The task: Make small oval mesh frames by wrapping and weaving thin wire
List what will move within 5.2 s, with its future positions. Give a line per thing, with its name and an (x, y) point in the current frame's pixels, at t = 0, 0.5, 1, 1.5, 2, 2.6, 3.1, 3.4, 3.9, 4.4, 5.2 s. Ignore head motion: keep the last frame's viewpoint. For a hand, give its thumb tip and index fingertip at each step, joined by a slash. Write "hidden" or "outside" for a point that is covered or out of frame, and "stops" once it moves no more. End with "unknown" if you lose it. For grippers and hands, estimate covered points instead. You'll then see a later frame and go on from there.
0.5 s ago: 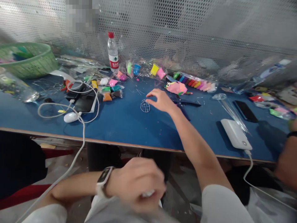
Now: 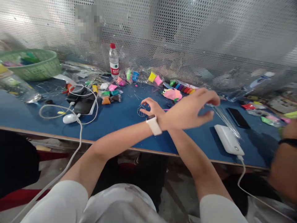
dark blue wire cutters: (173, 108) (173, 108) (173, 108) (173, 108) (173, 108) (177, 111) (162, 89) (160, 86) (159, 86) (160, 86) (152, 86)
thin silver wire strand: hidden hidden hidden hidden (103, 48) (133, 54) (153, 67) (156, 78) (153, 86) (149, 91) (143, 97)
left hand: (206, 109)/(214, 110) (121, 77)/(121, 75) (114, 83)/(110, 80) unknown
right hand: (140, 111)/(140, 107) (140, 113)/(142, 112) (138, 113)/(139, 112) (143, 110)/(144, 110) (158, 102)/(159, 101) (173, 114)/(174, 107) (166, 89)/(162, 93) (167, 87)/(160, 91) (162, 90)/(158, 90) (161, 91)/(158, 94) (156, 94)/(153, 93)

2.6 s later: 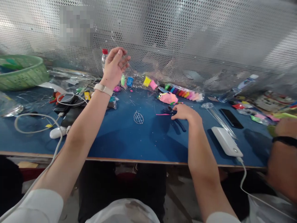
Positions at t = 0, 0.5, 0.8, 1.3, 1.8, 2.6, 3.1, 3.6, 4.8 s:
dark blue wire cutters: (175, 117) (163, 99) (162, 97) (161, 98) (162, 97) (154, 99) (154, 100) (153, 101) (156, 100)
thin silver wire strand: (126, 59) (148, 73) (152, 84) (150, 92) (146, 97) (139, 103) (137, 105) (137, 105) (137, 107)
left hand: (122, 52)/(124, 50) (148, 69)/(147, 70) (153, 84)/(153, 83) (151, 94)/(150, 92) (146, 98)/(145, 96) (148, 100)/(153, 90) (146, 103)/(153, 93) (145, 103)/(154, 93) (149, 100)/(152, 96)
right hand: (171, 118)/(171, 110) (163, 94)/(158, 98) (164, 93)/(157, 97) (159, 96)/(154, 95) (158, 97)/(154, 99) (154, 100)/(149, 98) unknown

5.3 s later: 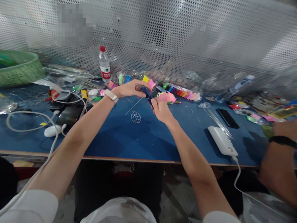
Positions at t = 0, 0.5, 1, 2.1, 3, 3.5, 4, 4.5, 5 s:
dark blue wire cutters: hidden hidden hidden (159, 99) (148, 103) (168, 107) (176, 118) stops
thin silver wire strand: (135, 105) (134, 98) (147, 91) (140, 91) (143, 88) (144, 87) (147, 96) (152, 97) (150, 97)
left hand: (147, 97)/(151, 93) (146, 95)/(149, 90) (148, 92)/(146, 96) (139, 99)/(141, 94) (142, 90)/(145, 91) (141, 86)/(142, 92) (150, 97)/(148, 101) (151, 101)/(150, 103) (145, 97)/(142, 100)
right hand: (152, 97)/(151, 106) (155, 94)/(150, 105) (159, 90)/(151, 101) (170, 85)/(158, 99) (161, 87)/(149, 102) (162, 107)/(169, 108) unknown

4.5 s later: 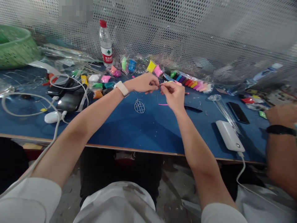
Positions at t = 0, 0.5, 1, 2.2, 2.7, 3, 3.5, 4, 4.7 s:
thin silver wire strand: (159, 85) (156, 85) (156, 95) (156, 85) (150, 90) (152, 108) (148, 104) (142, 103) (141, 102)
left hand: (157, 90)/(156, 92) (150, 85)/(147, 88) (152, 91)/(149, 96) (157, 84)/(154, 88) (140, 102)/(141, 101) (136, 98)/(138, 98) (130, 102)/(131, 102) (134, 103)/(133, 107) (133, 102)/(135, 105)
right hand: (159, 84)/(159, 87) (159, 91)/(156, 91) (155, 85)/(156, 89) (156, 85)/(156, 86) (156, 97)/(154, 100) (159, 110)/(159, 113) (152, 103)/(151, 106) (148, 102)/(146, 104) (149, 102)/(146, 103)

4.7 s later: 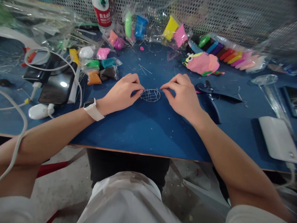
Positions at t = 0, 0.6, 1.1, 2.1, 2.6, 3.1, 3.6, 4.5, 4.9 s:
oval wire mesh frame: (150, 95) (150, 95) (150, 92) (149, 85) (151, 85) (152, 87) (152, 88) (152, 91) (153, 92)
thin silver wire strand: (152, 89) (152, 89) (150, 86) (150, 78) (152, 78) (152, 80) (153, 80) (152, 84) (152, 87)
left hand: (141, 89)/(143, 93) (142, 90)/(146, 92) (141, 88)/(143, 91) (142, 77)/(142, 80) (141, 80)/(143, 83) (141, 84)/(142, 89) (141, 85)/(145, 86) (142, 87)/(143, 90) (143, 88)/(142, 91)
right hand: (164, 88)/(158, 90) (164, 89)/(158, 92) (160, 88)/(155, 90) (157, 85)/(155, 86) (159, 83)/(157, 84) (160, 84)/(158, 85) (160, 85)/(158, 86) (160, 88)/(159, 89) (160, 91)/(159, 91)

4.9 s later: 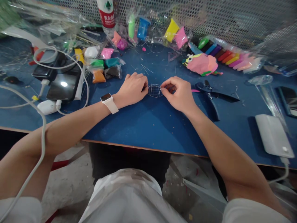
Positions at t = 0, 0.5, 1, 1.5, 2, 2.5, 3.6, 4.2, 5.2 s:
oval wire mesh frame: (155, 91) (156, 90) (159, 96) (163, 102) (159, 104) (159, 103) (156, 107) (152, 101) (159, 87)
thin silver wire strand: (155, 85) (156, 83) (156, 91) (159, 98) (161, 101) (161, 100) (159, 107) (152, 95) (160, 79)
left hand: (145, 87)/(144, 90) (146, 89)/(153, 83) (159, 89)/(162, 95) (165, 99)/(160, 97) (159, 98)/(158, 95) (159, 96)/(156, 96) (164, 100)/(156, 97) (160, 93)/(159, 92) (154, 82)/(148, 86)
right hand: (162, 89)/(160, 89) (162, 85)/(162, 86) (163, 85)/(162, 87) (164, 85)/(162, 87) (163, 89)/(160, 90) (165, 88)/(160, 89) (163, 91)/(159, 93) (159, 93)/(160, 94) (166, 79)/(166, 84)

